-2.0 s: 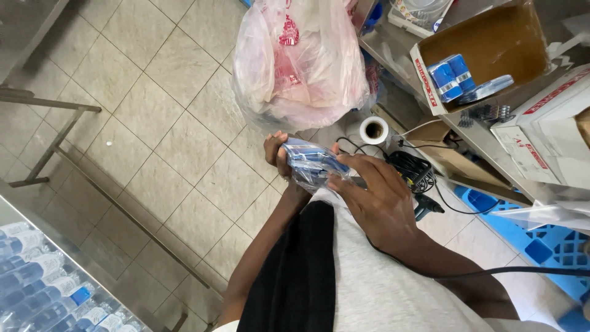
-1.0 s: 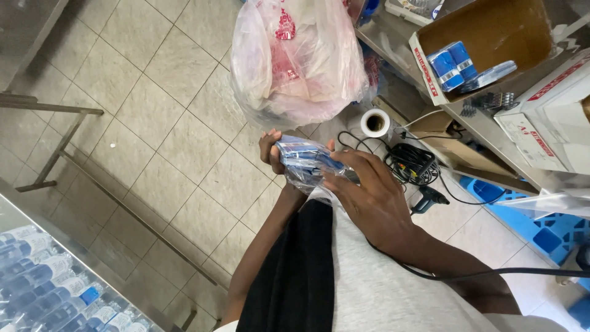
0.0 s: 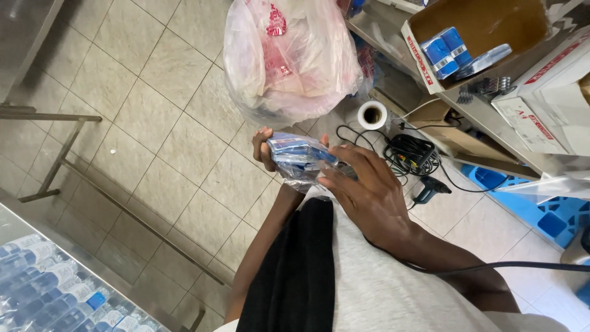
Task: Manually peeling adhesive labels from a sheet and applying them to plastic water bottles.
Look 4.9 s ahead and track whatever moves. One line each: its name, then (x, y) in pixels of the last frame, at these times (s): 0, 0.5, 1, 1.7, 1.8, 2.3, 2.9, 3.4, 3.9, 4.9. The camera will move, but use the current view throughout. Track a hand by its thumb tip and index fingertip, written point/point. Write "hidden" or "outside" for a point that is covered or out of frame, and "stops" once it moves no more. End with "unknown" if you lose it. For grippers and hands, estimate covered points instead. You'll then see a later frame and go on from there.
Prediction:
clear plastic bag of labels: (302, 160) (295, 157) (295, 156) (299, 148) (300, 147) (301, 150) (305, 154) (311, 137) (324, 131) (331, 131)
left hand: (325, 133)/(274, 153) (318, 131)/(272, 161) (314, 125)/(272, 162) (317, 124)/(279, 161) (317, 125)/(278, 162) (318, 125)/(283, 163) (322, 155)/(283, 153) (319, 141)/(292, 127) (325, 148)/(307, 109) (329, 152)/(314, 109)
right hand: (317, 178)/(318, 171) (313, 176)/(316, 168) (313, 175)/(318, 167) (314, 172)/(317, 162) (315, 171)/(314, 162) (324, 166)/(318, 162) (325, 172)/(327, 164) (338, 143)/(335, 143) (345, 147)/(345, 141) (341, 148)/(345, 139)

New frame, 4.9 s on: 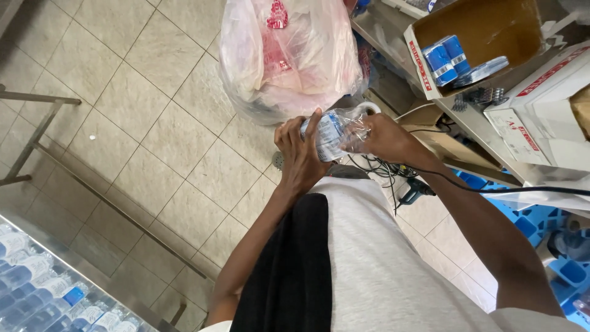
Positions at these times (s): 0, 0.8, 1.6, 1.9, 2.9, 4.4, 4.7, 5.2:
clear plastic bag of labels: (337, 133) (345, 143) (324, 122) (405, 72) (480, 29) stops
stack of blue and white bottle labels: hidden hidden (469, 111) (521, 126) (487, 123) (393, 128) (400, 130) (400, 128)
left hand: (329, 152)/(320, 109) (341, 165)/(329, 116) (353, 149)/(326, 116) (419, 107)/(394, 47) (466, 63)/(478, 76) (389, 97)/(407, 103) (385, 100)/(413, 104) (383, 96)/(412, 101)
right hand: (344, 149)/(347, 140) (358, 156)/(359, 144) (502, 118)/(494, 115) (552, 142)/(544, 126) (504, 139)/(507, 133) (406, 155)/(408, 145) (415, 154)/(421, 145) (413, 160)/(425, 149)

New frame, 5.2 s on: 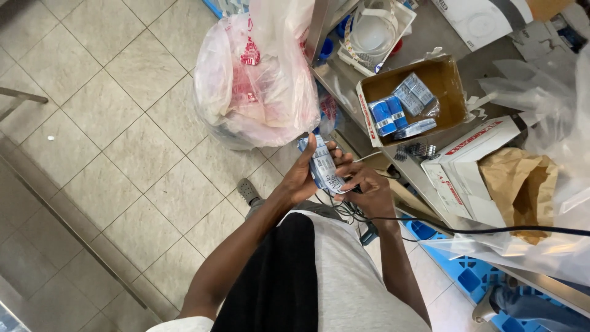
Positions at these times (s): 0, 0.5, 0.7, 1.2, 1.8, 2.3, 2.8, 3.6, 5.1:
stack of blue and white bottle labels: (323, 166) (323, 159) (321, 158) (303, 157) (277, 157) (266, 156) (264, 155) (268, 157) (274, 149)
left hand: (309, 135)/(335, 144) (311, 130)/(334, 139) (310, 129)/(331, 138) (296, 127)/(316, 139) (271, 129)/(285, 138) (258, 129)/(281, 136) (260, 125)/(280, 136) (265, 127)/(278, 143) (273, 128)/(280, 139)
right hand: (331, 196)/(342, 188) (340, 172)/(345, 168) (327, 190)/(335, 170) (332, 163)/(337, 154) (312, 159)/(322, 149) (302, 162)/(308, 157) (288, 169)/(288, 165) (285, 166)/(289, 162) (296, 157)/(301, 153)

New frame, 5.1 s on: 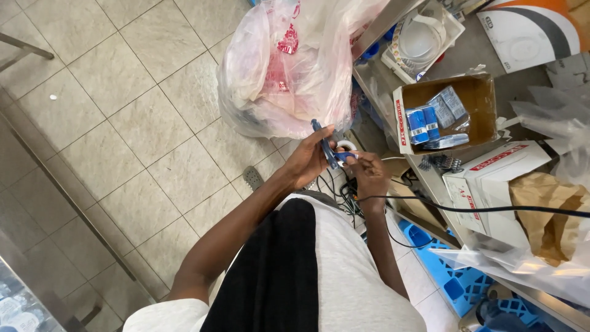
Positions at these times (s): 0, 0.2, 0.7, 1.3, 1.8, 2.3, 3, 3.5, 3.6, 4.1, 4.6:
left hand: (330, 124)/(332, 136) (334, 127)/(336, 137) (330, 123)/(331, 136) (323, 123)/(325, 133) (325, 129)/(330, 138) (324, 133)/(334, 139) (320, 133)/(330, 134) stops
right hand: (347, 156)/(353, 153) (363, 152)/(366, 152) (364, 149)/(368, 149) (345, 158)/(353, 158) (378, 150)/(386, 150) (380, 148)/(386, 144) (334, 179)/(350, 159) (334, 176)/(339, 170) (341, 175)/(345, 170) (353, 159)/(362, 163) (365, 156)/(374, 151)

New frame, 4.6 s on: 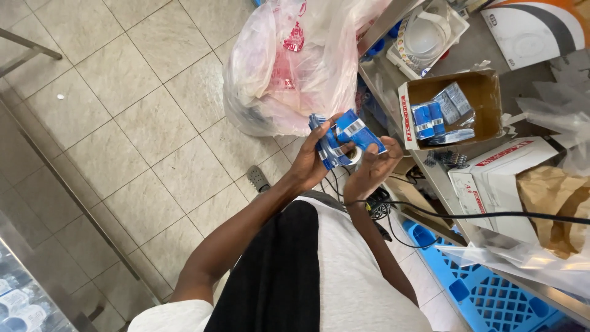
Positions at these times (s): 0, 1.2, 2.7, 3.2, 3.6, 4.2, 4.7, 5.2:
stack of blue and white bottle labels: (329, 144) (333, 142) (357, 170) (368, 184) (348, 173) (288, 165) (139, 142) (43, 132)
left hand: (326, 124)/(343, 115) (326, 120)/(339, 123) (365, 171)/(357, 158) (381, 187)/(367, 168) (361, 158)/(374, 171) (290, 138)/(300, 153) (112, 130)/(150, 130) outside/(28, 132)
right hand: (373, 146)/(382, 141) (362, 143)/(375, 142) (387, 174)/(380, 183) (393, 196)/(383, 198) (364, 165)/(361, 168) (293, 154)/(280, 134) (144, 177)/(141, 132) (56, 125)/(56, 117)

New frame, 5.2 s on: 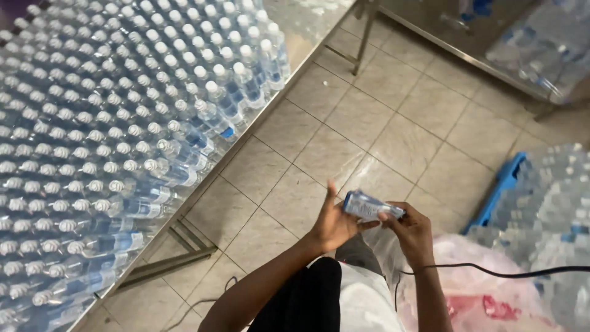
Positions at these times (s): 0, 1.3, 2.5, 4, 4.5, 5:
stack of blue and white bottle labels: (372, 207) (323, 61) (400, 34) outside outside (345, 29)
left hand: (328, 183)/(369, 199) (302, 34)/(334, 48) (375, 41)/(387, 28) outside outside (326, 23)/(340, 16)
right hand: (381, 214)/(384, 206) (337, 74)/(295, 48) (396, 28)/(371, 46) outside outside (335, 15)/(323, 8)

